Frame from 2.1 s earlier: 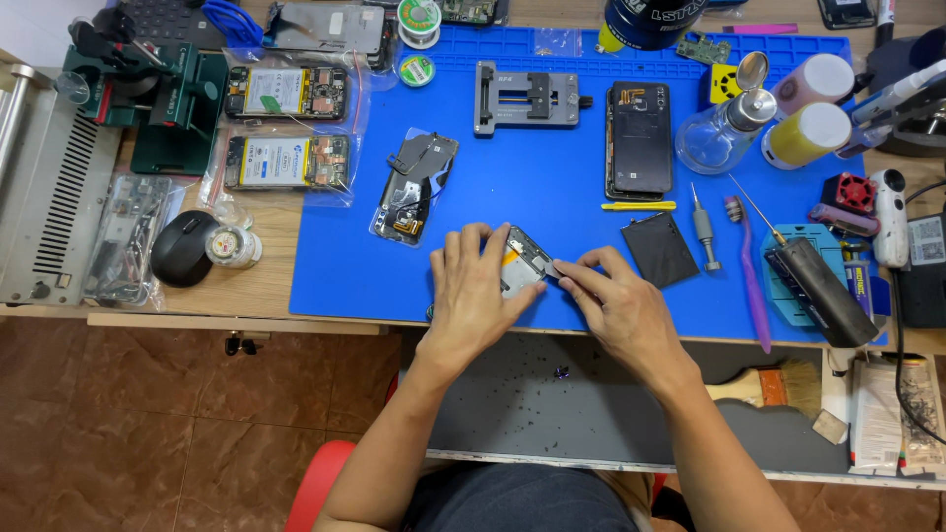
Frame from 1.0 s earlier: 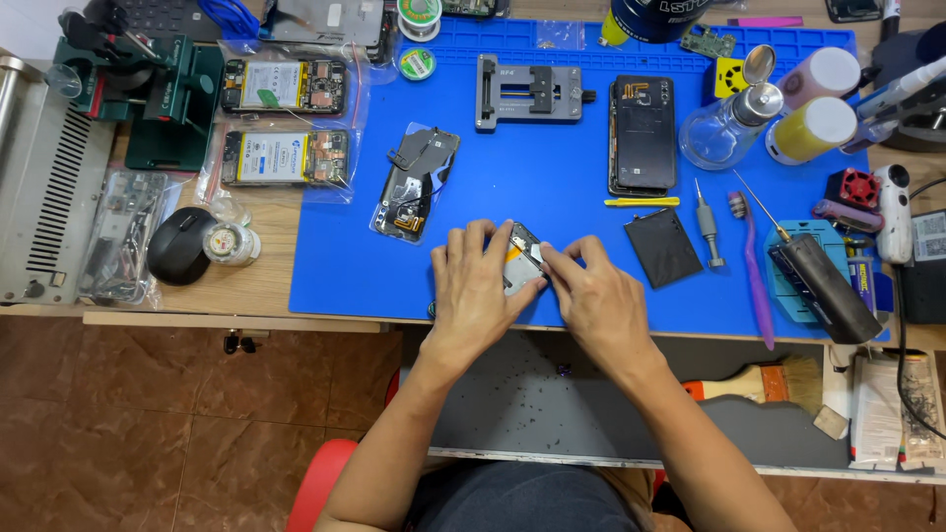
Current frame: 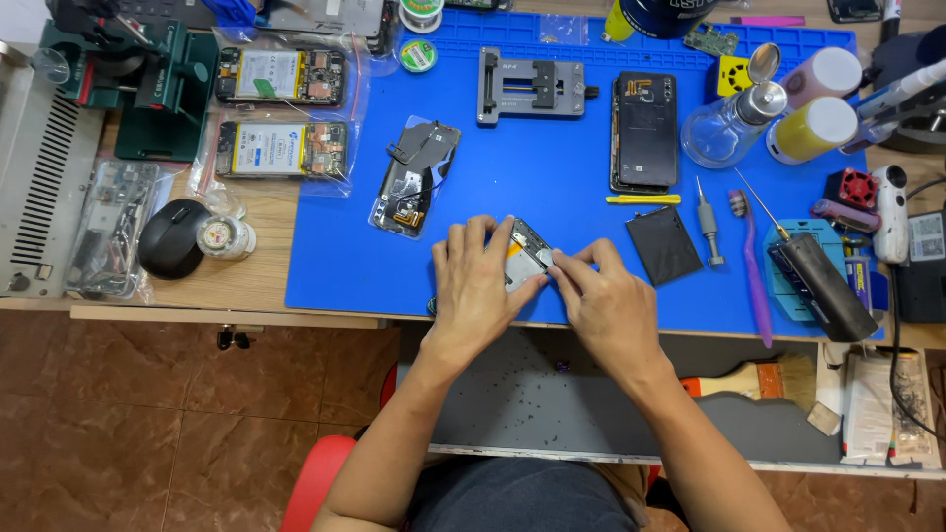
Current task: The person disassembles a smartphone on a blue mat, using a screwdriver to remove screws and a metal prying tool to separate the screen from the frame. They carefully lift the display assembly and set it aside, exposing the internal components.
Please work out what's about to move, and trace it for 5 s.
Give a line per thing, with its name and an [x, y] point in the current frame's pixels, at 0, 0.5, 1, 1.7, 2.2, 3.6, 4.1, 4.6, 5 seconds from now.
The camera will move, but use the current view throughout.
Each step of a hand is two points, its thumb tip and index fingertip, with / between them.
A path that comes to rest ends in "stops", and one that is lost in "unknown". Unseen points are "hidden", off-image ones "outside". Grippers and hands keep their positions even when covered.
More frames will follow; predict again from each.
flat metal prying tool: [548, 260] [546, 256] [541, 253] [539, 250] [538, 248] [526, 235] [522, 233] [568, 270] [548, 257]
right hand: [552, 268]/[555, 259] [547, 262]/[553, 256] [542, 262]/[546, 254] [543, 259]/[544, 251] [543, 257]/[542, 247] [527, 244]/[529, 233] [521, 242]/[524, 231] [573, 282]/[565, 269] [556, 267]/[550, 259]

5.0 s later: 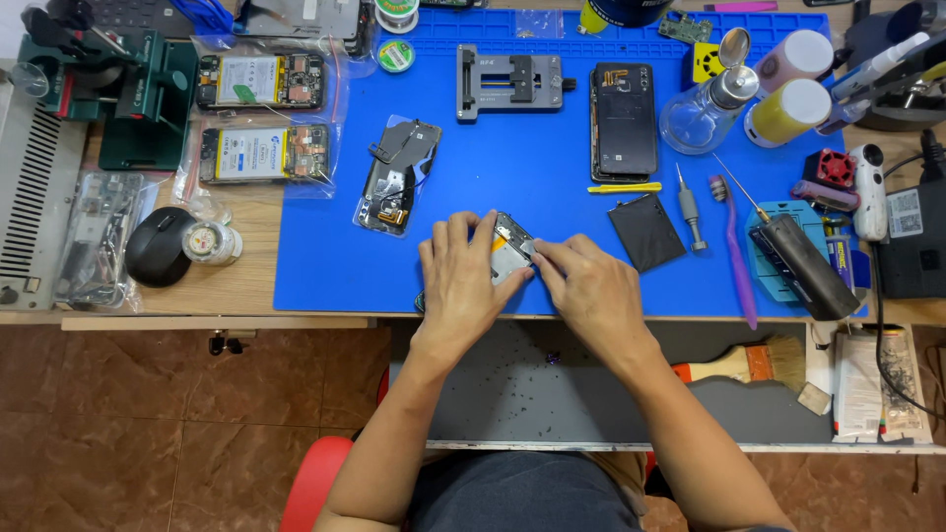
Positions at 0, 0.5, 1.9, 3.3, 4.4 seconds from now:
opened smartphone frame with orange flex cable: [503, 257] [503, 257] [503, 257] [502, 258] [477, 261]
flat metal prying tool: [532, 248] [525, 247] [520, 251] [503, 244] [609, 279]
purple toothbrush: [736, 251] [736, 251] [736, 251] [736, 251] [741, 229]
left hand: [528, 275]/[492, 219] [527, 275]/[494, 218] [526, 277]/[493, 219] [516, 275]/[492, 220] [511, 287]/[468, 233]
right hand: [539, 257]/[534, 250] [542, 255]/[539, 252] [534, 257]/[533, 252] [522, 248]/[523, 242] [737, 235]/[744, 224]

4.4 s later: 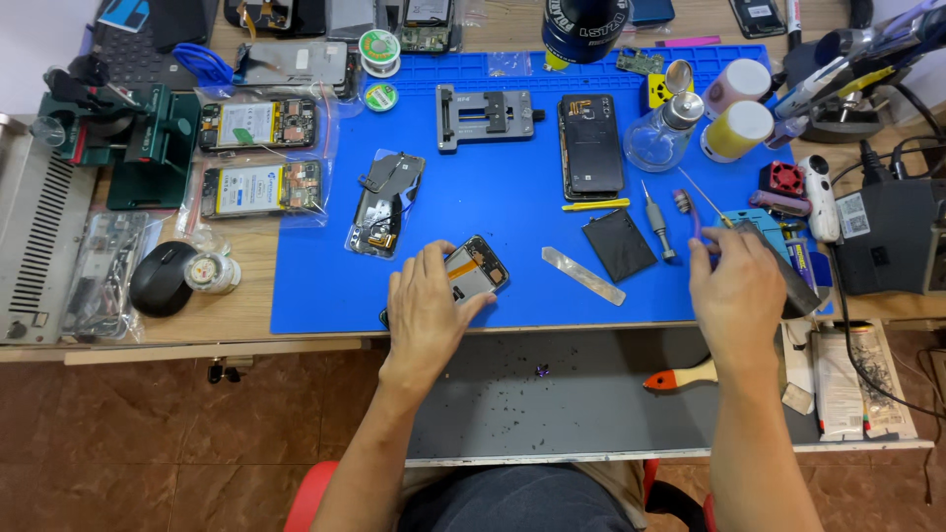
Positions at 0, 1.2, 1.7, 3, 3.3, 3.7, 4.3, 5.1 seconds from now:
opened smartphone frame with orange flex cable: [461, 278] [431, 284] [467, 301] [433, 290] [491, 331] [513, 336] [546, 340] [531, 345]
purple toothbrush: [699, 236] [576, 300] [571, 296] [564, 330] [586, 262] [556, 254] [577, 262] [570, 281]
left hand: [494, 301]/[451, 252] [434, 267]/[433, 247] [478, 286]/[478, 261] [434, 260]/[431, 238] [482, 299]/[482, 268] [496, 298]/[498, 267] [466, 308]/[469, 281] [471, 300]/[489, 288]
right hand: [699, 243]/[705, 233] [588, 312]/[566, 299] [575, 298]/[565, 291] [566, 331]/[557, 328] [556, 275]/[561, 258] [534, 262]/[527, 265] [557, 272]/[546, 268] [568, 287]/[575, 285]

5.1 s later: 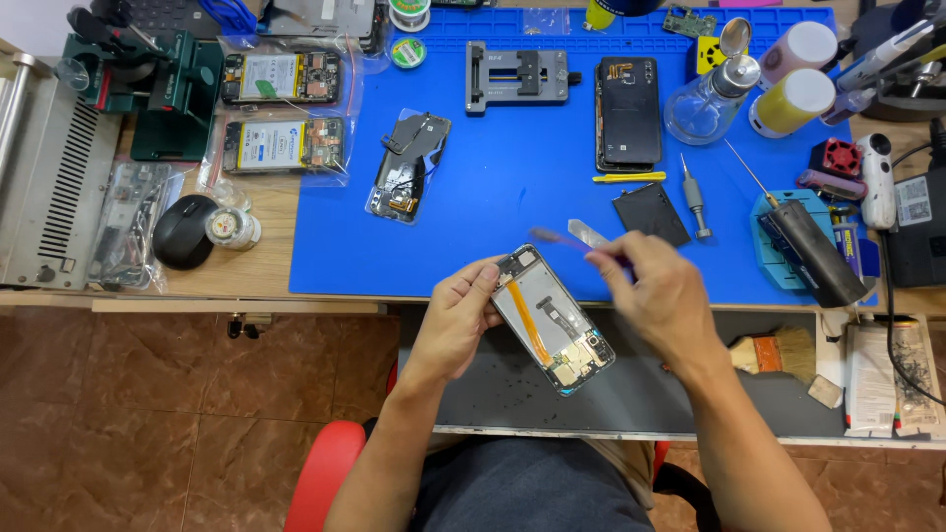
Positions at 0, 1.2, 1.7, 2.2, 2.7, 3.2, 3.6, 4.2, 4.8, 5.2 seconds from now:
opened smartphone frame with orange flex cable: [550, 319] [537, 286] [533, 285] [533, 277] [611, 246] [667, 246] [719, 242] [727, 241] [756, 244] [755, 242]
flat metal prying tool: [591, 238] [591, 238] [591, 238] [591, 238] [591, 238] [591, 238] [591, 238] [654, 268] [496, 152] [531, 179]
purple toothbrush: [599, 253] [701, 220] stops
left hand: [491, 270]/[510, 259] [489, 252]/[491, 229] [434, 232]/[394, 175] [421, 226]/[449, 265] [531, 276]/[491, 216] [554, 329]/[529, 241] [570, 248]/[563, 203] [608, 318]/[625, 265] [454, 156]/[465, 154] [539, 265]/[549, 264]
right hand: [593, 261]/[601, 259] [548, 330]/[561, 238] [537, 328]/[563, 243] [522, 317]/[569, 247] [583, 287]/[661, 222] [638, 287]/[723, 224] [692, 270]/[767, 217] [698, 276]/[779, 219] [723, 281]/[816, 225] [720, 282]/[819, 223]

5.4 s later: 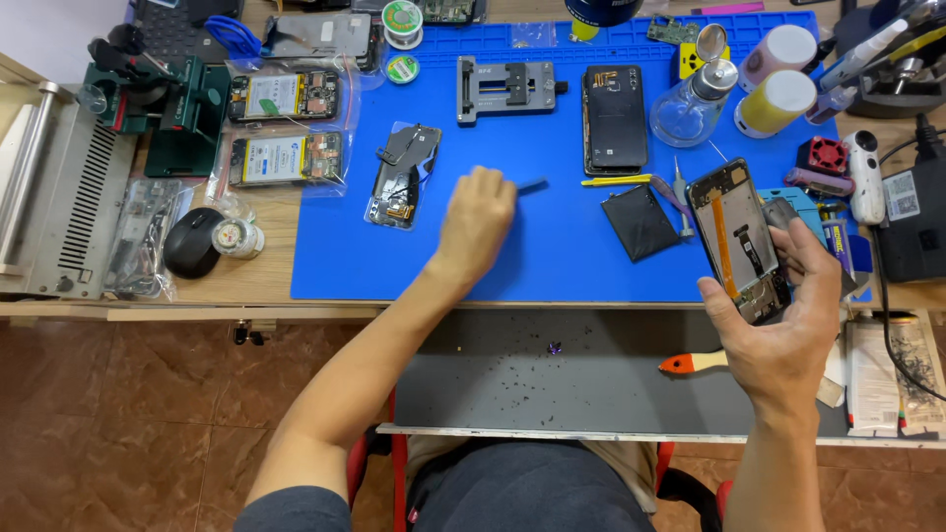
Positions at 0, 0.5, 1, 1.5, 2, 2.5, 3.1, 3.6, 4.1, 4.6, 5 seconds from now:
opened smartphone frame with orange flex cable: [738, 244] [748, 243] [718, 248] [541, 267] [492, 273] [464, 306] [516, 283] stops
flat metal prying tool: [523, 189] [577, 255] [541, 230] [502, 202] [483, 202] [469, 235] hidden hidden [507, 231] stops
left hand: [496, 197]/[502, 202] [555, 270]/[556, 270] [535, 309]/[560, 308] [467, 215]/[504, 203] [420, 234]/[449, 224] [411, 250]/[434, 236] [473, 230]/[494, 221] [498, 231]/[497, 219] stops
right hand: [707, 283]/[800, 223] [716, 285]/[812, 224] [689, 288]/[773, 226] [529, 310]/[573, 236] [485, 315]/[517, 245] [483, 239]/[478, 225] [557, 245]/[539, 222] [530, 256]/[519, 238] [519, 244]/[514, 239] stops

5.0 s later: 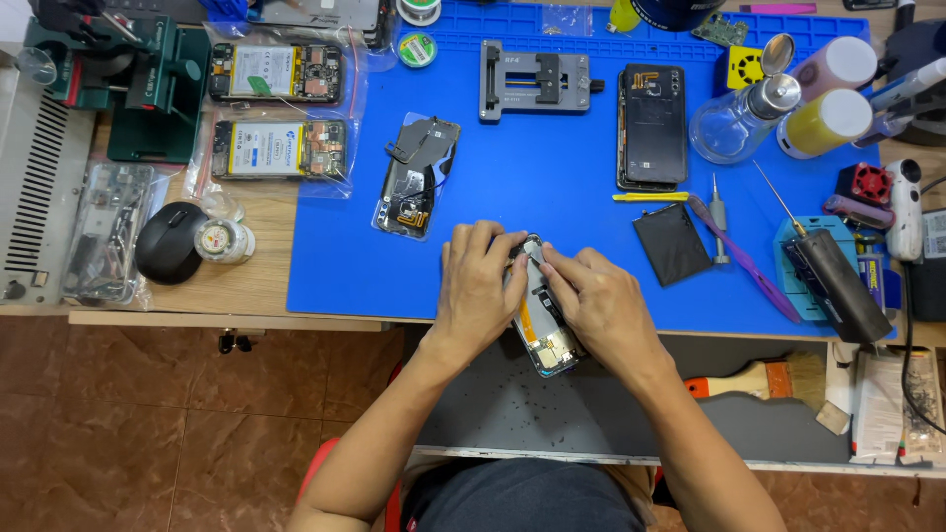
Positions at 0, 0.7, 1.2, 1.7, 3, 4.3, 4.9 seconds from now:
left hand: [522, 258]/[522, 242] [523, 258]/[522, 242] [523, 259]/[522, 243] [524, 259]/[523, 243] [524, 260]/[523, 242] [515, 268]/[494, 196] [520, 267]/[510, 233]
right hand: [549, 270]/[538, 257] [556, 267]/[547, 252] [548, 266]/[539, 256] [549, 263]/[541, 254] [545, 263]/[540, 254] [530, 258]/[530, 258] [541, 248]/[541, 237]

